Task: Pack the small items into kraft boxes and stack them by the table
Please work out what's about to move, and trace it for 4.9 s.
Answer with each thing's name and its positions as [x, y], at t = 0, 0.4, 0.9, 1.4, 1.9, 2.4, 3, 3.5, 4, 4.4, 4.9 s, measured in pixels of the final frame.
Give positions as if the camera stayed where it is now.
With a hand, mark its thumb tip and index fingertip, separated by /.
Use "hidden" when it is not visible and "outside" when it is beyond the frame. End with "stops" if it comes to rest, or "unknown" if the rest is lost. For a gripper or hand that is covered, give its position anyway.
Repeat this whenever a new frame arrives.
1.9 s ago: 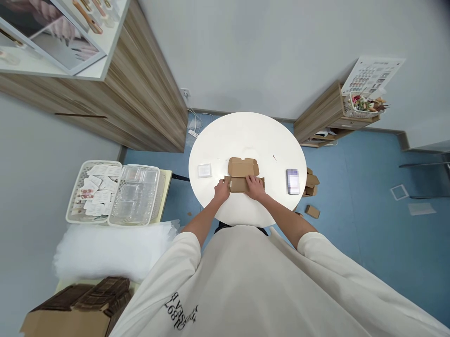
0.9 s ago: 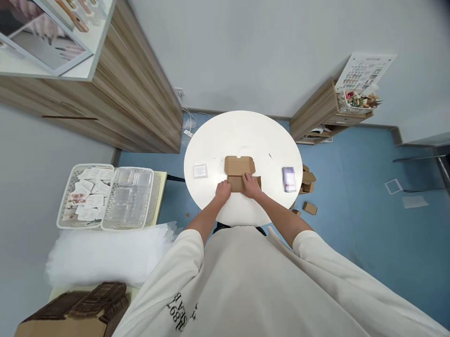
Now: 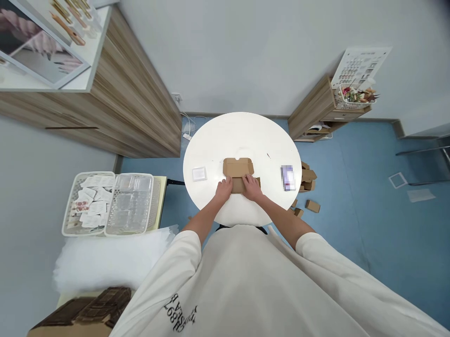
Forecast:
small white wrapped packet: [199, 173] [199, 173] [199, 173] [199, 173] [199, 173] [199, 173] [199, 173] [199, 173] [199, 174] [205, 175] [237, 184]
left hand: [229, 192]/[233, 178] [230, 193]/[233, 179] [231, 193]/[234, 180] [230, 193]/[234, 180] [228, 192]/[233, 180] [228, 193]/[233, 180] [228, 192]/[233, 179] [222, 185]/[223, 177] [201, 176]/[194, 176] [202, 178]/[201, 176] [231, 185]/[234, 181]
right hand: [244, 192]/[243, 177] [258, 192]/[257, 180] [255, 188]/[252, 177] [249, 185]/[251, 183] [251, 185]/[252, 185] [251, 184]/[251, 185] [242, 193]/[242, 177] stops

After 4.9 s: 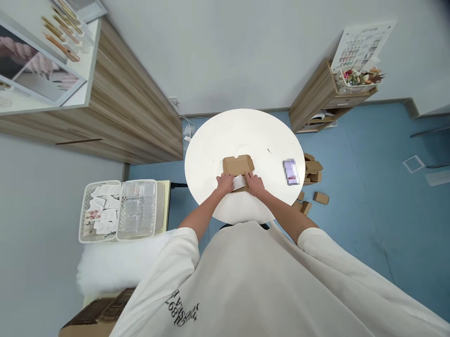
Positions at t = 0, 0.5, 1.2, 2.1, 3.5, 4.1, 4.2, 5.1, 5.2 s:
left hand: [233, 183]/[235, 179] [235, 179]/[236, 175] [228, 170]/[230, 171] [219, 163]/[228, 170] [230, 186]/[226, 174] [226, 174]/[226, 168] [226, 174]/[227, 168] [225, 186]/[225, 170] [224, 185]/[225, 169]
right hand: [246, 189]/[245, 174] [246, 189]/[245, 174] [250, 168]/[250, 168] [256, 160]/[248, 165] [248, 181]/[249, 172] [250, 173]/[248, 166] [250, 173]/[248, 166] [249, 183]/[249, 169] [249, 183]/[249, 168]

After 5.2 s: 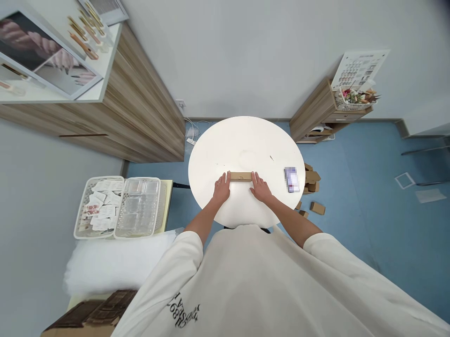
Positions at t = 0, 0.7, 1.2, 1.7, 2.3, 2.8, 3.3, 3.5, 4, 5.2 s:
kraft cardboard box: [240, 176] [239, 184] [238, 188] [239, 192] [273, 188] [324, 191] [344, 186] [352, 184] [352, 184] hidden
left hand: [227, 188]/[229, 173] [229, 192]/[231, 183] [230, 199]/[229, 188] [232, 198]/[231, 188] [259, 196]/[256, 186] [298, 197]/[294, 186] [324, 183]/[325, 170] [319, 186]/[319, 173] [314, 187]/[312, 174] [224, 211]/[218, 198]
right hand: [251, 188]/[252, 173] [250, 190]/[250, 182] [251, 197]/[249, 190] [249, 199]/[249, 191] [275, 195]/[274, 188] [314, 198]/[313, 192] unknown

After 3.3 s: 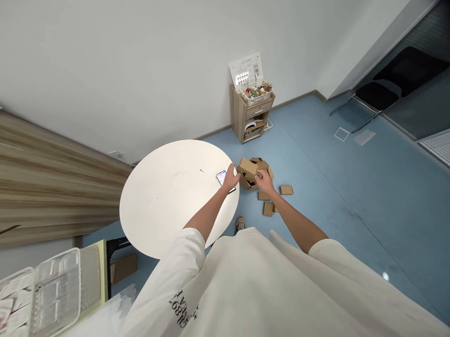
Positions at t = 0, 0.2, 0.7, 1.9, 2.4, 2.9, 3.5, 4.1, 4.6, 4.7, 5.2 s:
clear hinged plastic case: hidden hidden hidden hidden hidden hidden [58, 285] [59, 289] [54, 291] [53, 292] [88, 258]
left hand: [239, 175]/[236, 163] [237, 180]/[234, 168] [232, 184]/[228, 172] [145, 251]/[138, 241] [97, 301]/[90, 293] [79, 297]/[74, 290] [64, 297]/[58, 289] [60, 299]/[57, 290] [58, 302]/[56, 292] [58, 301]/[55, 292] [91, 267]/[85, 256]

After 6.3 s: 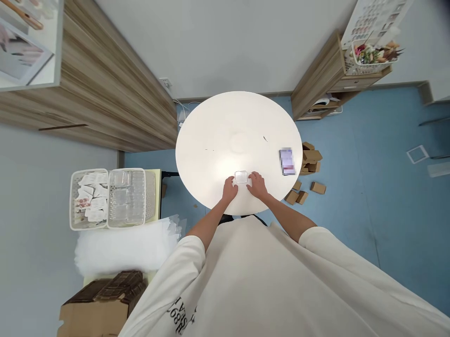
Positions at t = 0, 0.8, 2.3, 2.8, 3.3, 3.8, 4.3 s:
clear hinged plastic case: [241, 178] [241, 174] [240, 169] [240, 169] stops
left hand: [237, 187]/[235, 178] [237, 174]/[236, 171] [238, 187]/[236, 178] [237, 184]/[235, 176] [213, 184]/[211, 176] [158, 199]/[155, 191] [104, 201]/[103, 192]
right hand: [248, 185]/[248, 178] [247, 173]/[244, 175] [248, 182]/[244, 177] [248, 179]/[246, 173] [230, 173]/[225, 170] [169, 191]/[164, 189] [128, 200]/[124, 199]

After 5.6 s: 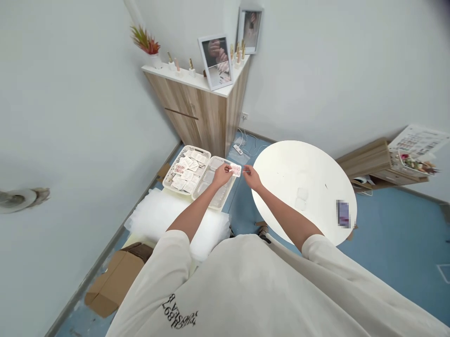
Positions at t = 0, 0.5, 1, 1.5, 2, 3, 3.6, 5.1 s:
card of pink press-on nails: [235, 169] [289, 186] [314, 195] [316, 201] [311, 200] stops
left hand: [233, 172]/[231, 170] [281, 188]/[281, 181] [297, 193]/[296, 191] [300, 200]/[300, 200] [300, 207]/[297, 201] [303, 195]/[298, 187] [301, 199]/[300, 193] [295, 217]/[302, 206]
right hand: [244, 172]/[243, 167] [286, 186]/[284, 181] [309, 197]/[311, 197] [313, 205]/[313, 207] [307, 208]/[306, 209] [311, 199]/[310, 193] [313, 203]/[311, 195] [307, 219]/[303, 206]

